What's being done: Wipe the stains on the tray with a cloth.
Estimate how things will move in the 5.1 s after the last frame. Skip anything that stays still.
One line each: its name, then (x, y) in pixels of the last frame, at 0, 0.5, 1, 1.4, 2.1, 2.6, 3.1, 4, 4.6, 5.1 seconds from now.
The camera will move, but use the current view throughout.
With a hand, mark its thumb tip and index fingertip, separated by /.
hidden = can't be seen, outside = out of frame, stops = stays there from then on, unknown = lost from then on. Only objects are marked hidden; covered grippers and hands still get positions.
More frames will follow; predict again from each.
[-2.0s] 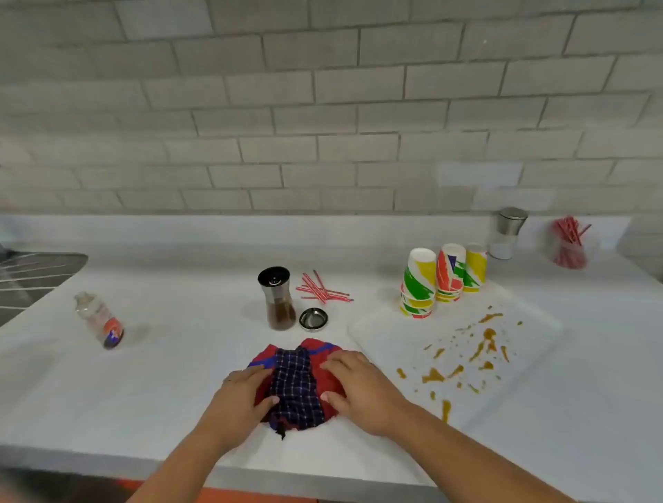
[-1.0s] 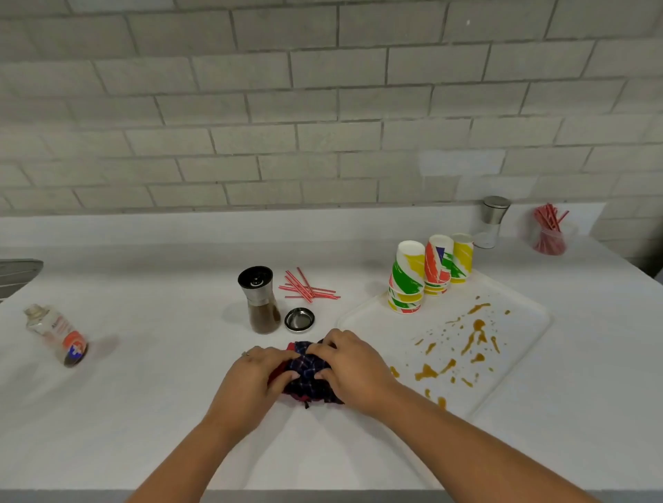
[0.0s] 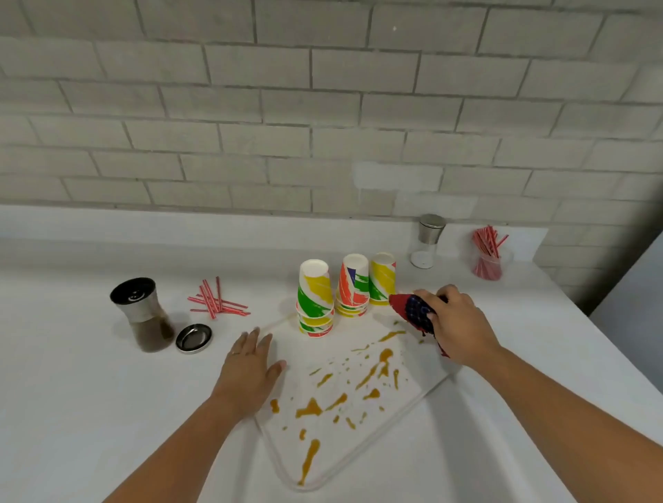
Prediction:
red and blue plaid cloth: (418, 314) (418, 322) (429, 326) (424, 336) (420, 341) (406, 373) (418, 377) (399, 384) (401, 384) (404, 386)
left hand: (282, 355)/(268, 329) (280, 352)/(268, 328) (281, 350)/(268, 329) (269, 349)/(262, 327) (268, 348)/(256, 325) stops
right hand: (431, 312)/(418, 290) (416, 321)/(413, 307) (407, 326)/(401, 315) (400, 332)/(392, 323) (396, 328)/(389, 322) (390, 362)/(376, 352) (400, 361)/(387, 352) (380, 378)/(366, 367) (385, 385)/(373, 375) (379, 407)/(372, 396)

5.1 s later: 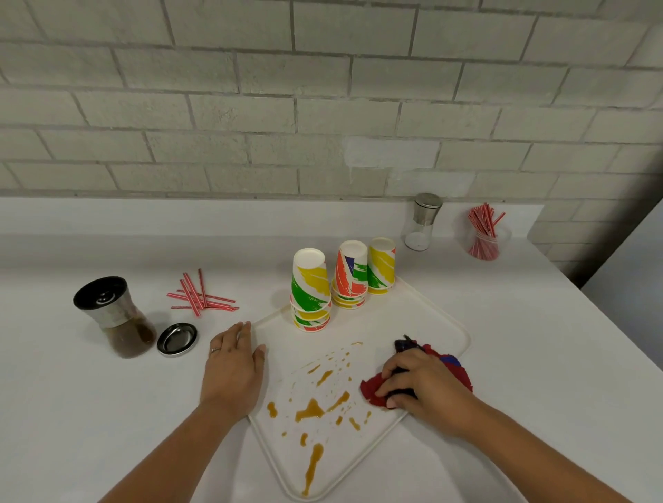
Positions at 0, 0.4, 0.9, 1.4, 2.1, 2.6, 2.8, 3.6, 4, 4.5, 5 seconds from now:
red and blue plaid cloth: (409, 379) (408, 368) (404, 350) (415, 338) (381, 364) (362, 355) (351, 373) (383, 386) (404, 383) (393, 383) (389, 393)
right hand: (384, 403)/(375, 391) (392, 382)/(374, 375) (385, 346)/(370, 339) (391, 332)/(378, 325) (368, 362)/(352, 356) (350, 353)/(330, 349) (332, 391)/(315, 386) (367, 409)/(355, 407) (380, 400)/(371, 396) (358, 392)/(349, 390) (369, 417)/(361, 414)

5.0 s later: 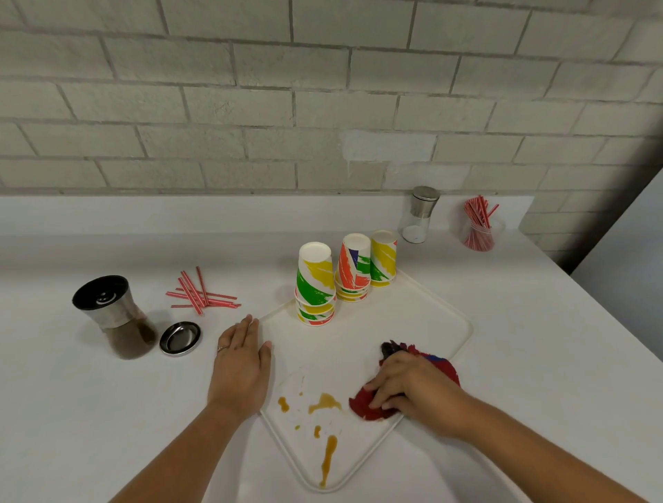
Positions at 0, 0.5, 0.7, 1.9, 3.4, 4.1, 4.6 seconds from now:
red and blue plaid cloth: (399, 383) (406, 389) (426, 358) (358, 415) (311, 387) (325, 405) (332, 411)
left hand: (264, 340)/(252, 317) (264, 340)/(252, 317) (264, 340)/(252, 316) (265, 339)/(252, 317) (241, 365)/(238, 334) stops
right hand: (380, 407)/(372, 404) (382, 413)/(371, 421) (412, 375)/(396, 380) (337, 445)/(316, 438) (288, 393)/(275, 383) (309, 420)/(283, 416) (311, 427)/(288, 421)

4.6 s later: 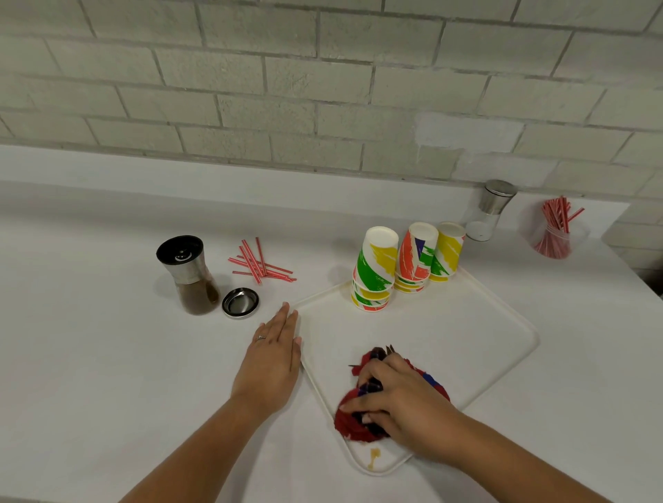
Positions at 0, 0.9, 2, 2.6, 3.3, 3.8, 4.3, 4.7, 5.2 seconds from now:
red and blue plaid cloth: (383, 397) (413, 357) (388, 407) (392, 416) (401, 416) (389, 410) (391, 409) (443, 345) (396, 367)
right hand: (361, 409)/(339, 399) (389, 339)/(377, 325) (380, 406)/(367, 378) (376, 451)/(368, 420) (387, 446)/(380, 414) (358, 455)/(360, 413) (358, 462)/(360, 410) (416, 363)/(424, 332) (376, 388)/(372, 352)

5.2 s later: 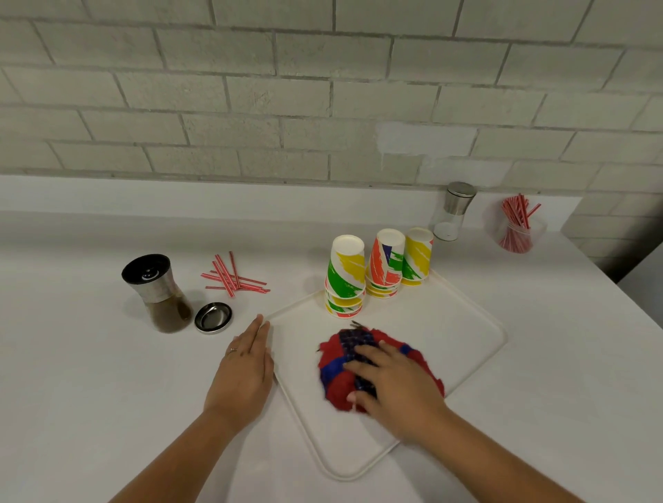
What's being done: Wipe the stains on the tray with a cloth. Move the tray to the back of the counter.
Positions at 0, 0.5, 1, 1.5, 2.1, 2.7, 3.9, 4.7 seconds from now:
red and blue plaid cloth: (368, 368) (386, 357) (370, 385) (302, 373) (207, 392) (202, 385) stops
white plastic tray: (378, 360) (378, 360) (378, 360) (378, 360) (378, 360) (372, 361) (385, 310) (362, 262)
left hand: (267, 351)/(266, 321) (266, 351)/(267, 322) (359, 394)/(353, 358) (288, 359)/(294, 356) (199, 403)/(202, 367) (345, 446)/(303, 358) (302, 372)/(295, 323) (294, 298)/(285, 263)
right hand: (349, 391)/(345, 356) (367, 367)/(361, 350) (388, 398)/(383, 368) (322, 364)/(319, 353) (239, 410)/(228, 378) (454, 349)/(470, 322) (448, 351)/(455, 324) (416, 303)/(432, 283)

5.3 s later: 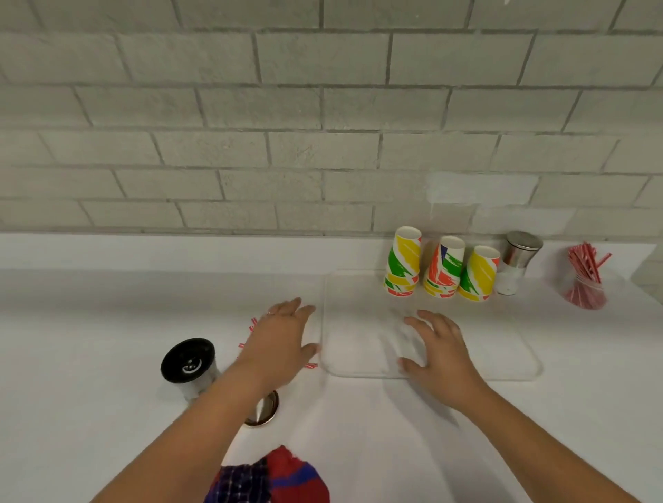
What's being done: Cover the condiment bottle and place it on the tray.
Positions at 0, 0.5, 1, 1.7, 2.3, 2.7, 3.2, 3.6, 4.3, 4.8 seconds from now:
glass and steel bottle of brown condiment: (195, 375) (202, 381) (228, 376) (407, 383) (545, 396) (605, 362) (581, 310) (568, 289) (549, 267) (551, 264)
round metal lid: (262, 409) (251, 409) (292, 343) (419, 349) (570, 362) (621, 329) (588, 280) (577, 264) (560, 242) (560, 242)
left hand: (320, 341)/(314, 297) (214, 384)/(179, 322) (242, 388)/(225, 347) (428, 395)/(420, 350) (585, 403)/(555, 357) (643, 367)/(603, 331) (608, 309)/(570, 292) (588, 295)/(579, 274) (554, 295)/(534, 280) (550, 294)/(536, 282)
right hand: (399, 359)/(404, 318) (241, 431)/(234, 385) (269, 362)/(277, 321) (405, 366)/(410, 317) (561, 371)/(561, 331) (651, 345)/(657, 307) (572, 349)/(581, 318) (563, 316)/(573, 310) (552, 295)/(552, 283) (561, 302)/(560, 282)

